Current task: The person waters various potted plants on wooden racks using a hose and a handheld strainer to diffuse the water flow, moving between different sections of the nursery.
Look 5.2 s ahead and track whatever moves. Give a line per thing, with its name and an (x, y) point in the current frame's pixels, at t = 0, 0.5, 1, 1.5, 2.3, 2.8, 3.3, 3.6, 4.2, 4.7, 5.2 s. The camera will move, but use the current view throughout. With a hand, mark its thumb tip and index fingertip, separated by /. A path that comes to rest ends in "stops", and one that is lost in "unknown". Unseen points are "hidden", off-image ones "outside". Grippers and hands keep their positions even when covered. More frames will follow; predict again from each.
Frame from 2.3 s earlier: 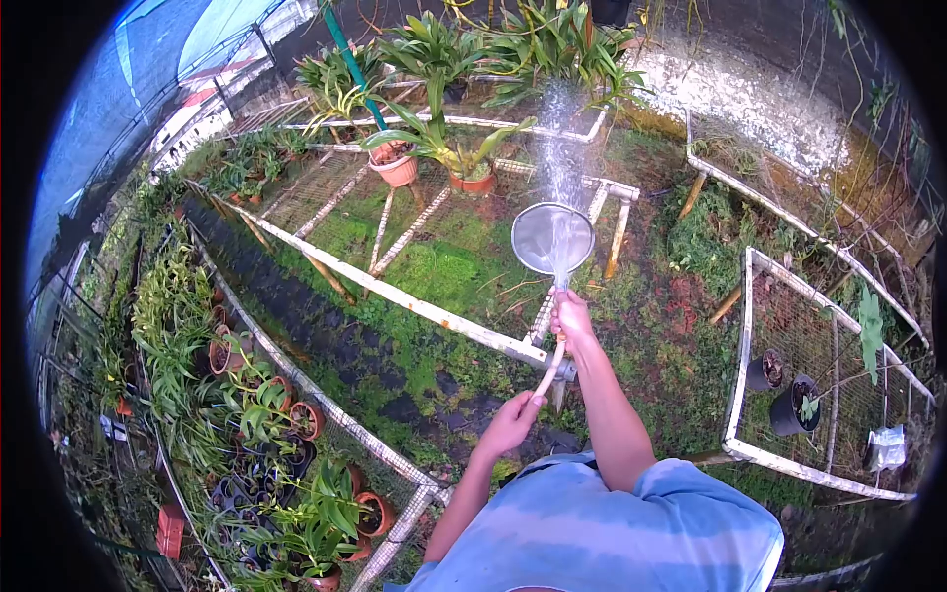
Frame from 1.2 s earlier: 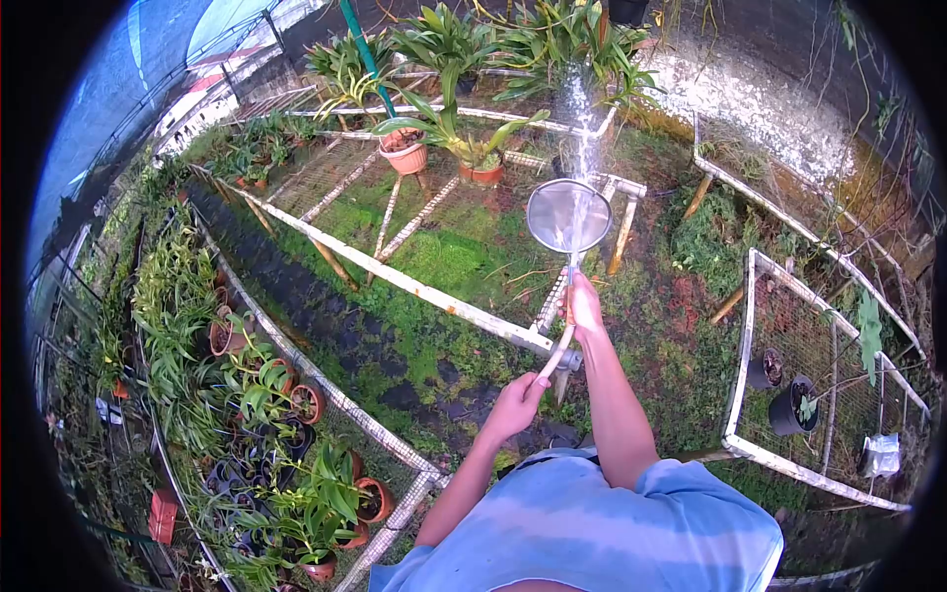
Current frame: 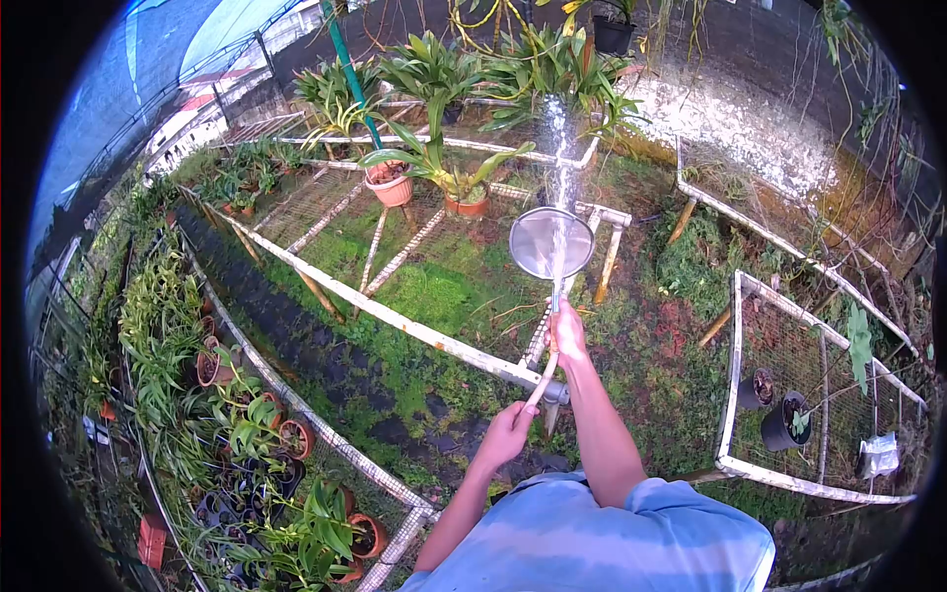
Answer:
round metal mesh strainer: (552, 247) (549, 244) (555, 229) (554, 230) (552, 230) (549, 234) (547, 243) (551, 244) (498, 220) (463, 219) (474, 222)
cream garden hose: (546, 379) (543, 379) (549, 367) (553, 360) (548, 358) (549, 362) (547, 368) (546, 368) (520, 352) (502, 348) (509, 355)
left hand: (530, 410)/(535, 415) (531, 408)/(536, 412) (537, 395)/(542, 402) (540, 390)/(545, 395) (537, 388)/(541, 392) (537, 391)/(541, 397) (538, 397)/(542, 401) (538, 396)/(542, 401) (519, 383)/(525, 387) (504, 381)/(509, 387) (510, 387)/(516, 392)
right hand: (565, 298)/(548, 302) (562, 296)/(545, 299) (568, 283)/(549, 285) (569, 282)/(552, 282) (566, 281)/(549, 281) (565, 283)/(547, 286) (563, 291)/(547, 290) (563, 291)/(547, 291) (521, 267)/(504, 273) (491, 263)/(474, 271) (501, 268)/(485, 275)

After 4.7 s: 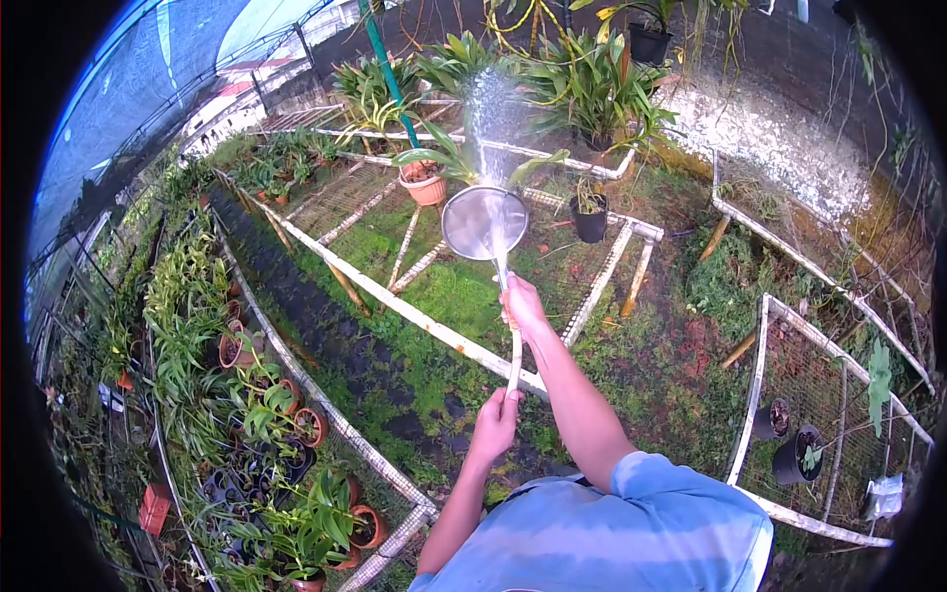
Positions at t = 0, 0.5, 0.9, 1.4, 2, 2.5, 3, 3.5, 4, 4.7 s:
round metal mesh strainer: (487, 228) (498, 232) (540, 266) (564, 294) (528, 287) (444, 282) (494, 276) (506, 311) (464, 308) (462, 243)
cream garden hose: (516, 361) (522, 368) (532, 400) (541, 432) (520, 429) (483, 412) (503, 422) (513, 461) (488, 463) (496, 370)
left hand: (514, 394)/(520, 400) (519, 401)/(526, 406) (523, 432)/(530, 437) (527, 466)/(534, 470) (505, 466)/(513, 466) (478, 449)/(486, 450) (493, 463)/(503, 461) (502, 500)/(512, 495) (480, 506)/(490, 500) (494, 408)/(504, 405)
right hand: (512, 275)/(496, 281) (522, 281)/(506, 286) (552, 314)/(534, 315) (569, 351)/(555, 345) (541, 344)/(525, 343) (476, 323)/(461, 330) (515, 331)/(498, 336) (524, 368)/(510, 372) (489, 364)/(476, 367) (488, 285)/(478, 293)

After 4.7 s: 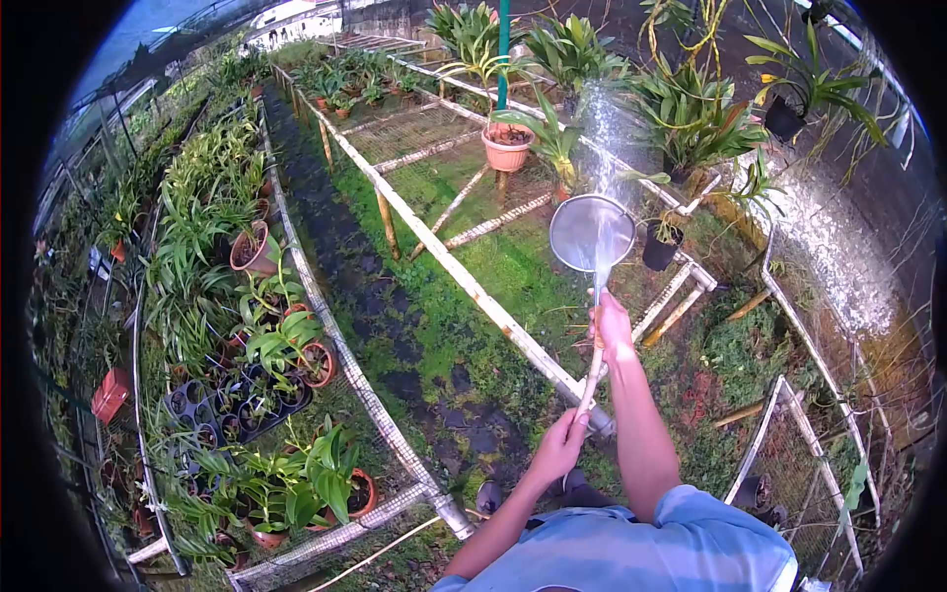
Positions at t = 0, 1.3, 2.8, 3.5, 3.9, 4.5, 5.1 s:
round metal mesh strainer: (593, 237) (670, 172) (656, 157) (657, 162) (656, 160) (635, 151) (631, 148)
cream garden hose: (592, 380) (682, 268) (669, 254) (671, 253) (667, 252) (642, 242) (650, 239)
left hand: (585, 421)/(590, 418) (695, 291)/(694, 294) (679, 278)/(678, 282) (683, 276)/(681, 280) (679, 275)/(679, 280) (654, 266)/(655, 268) (660, 259)/(659, 264)
right hand: (606, 290)/(590, 293) (675, 205)/(663, 209) (662, 189)/(653, 196) (663, 193)/(654, 199) (660, 191)/(651, 198) (637, 183)/(626, 186) (640, 178)/(629, 185)

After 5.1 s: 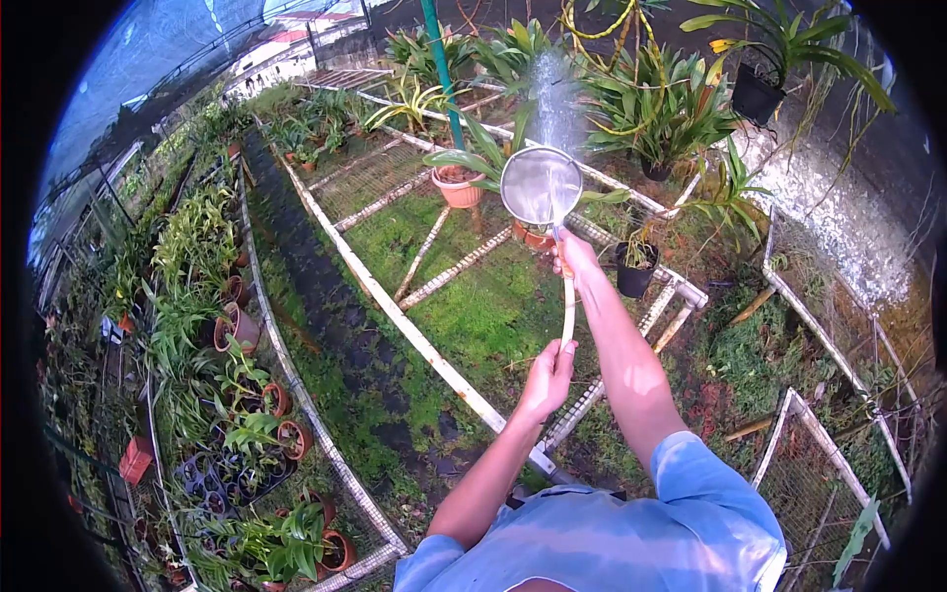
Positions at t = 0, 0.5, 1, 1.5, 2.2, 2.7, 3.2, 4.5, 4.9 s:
round metal mesh strainer: (543, 189) (601, 252) (652, 285) (729, 291) (707, 229) (701, 220) (700, 228) (686, 227) (683, 228)
cream garden hose: (570, 311) (625, 399) (642, 465) (666, 430) (669, 377) (680, 391) (675, 407) (661, 407) (661, 410)
left hand: (572, 346)/(577, 346) (625, 432)/(628, 429) (550, 555)/(542, 573) (646, 491)/(633, 513) (647, 444)/(645, 465) (621, 479)/(614, 490) (614, 491)/(609, 498) (605, 497)/(603, 505) (601, 499)/(597, 509)
right hand: (560, 226)/(547, 238) (620, 299)/(602, 307) (671, 322)/(661, 332) (750, 327)/(749, 332) (722, 258)/(720, 267) (709, 248)/(708, 257) (706, 261)/(700, 267) (690, 256)/(688, 264) (691, 256)/(684, 263)

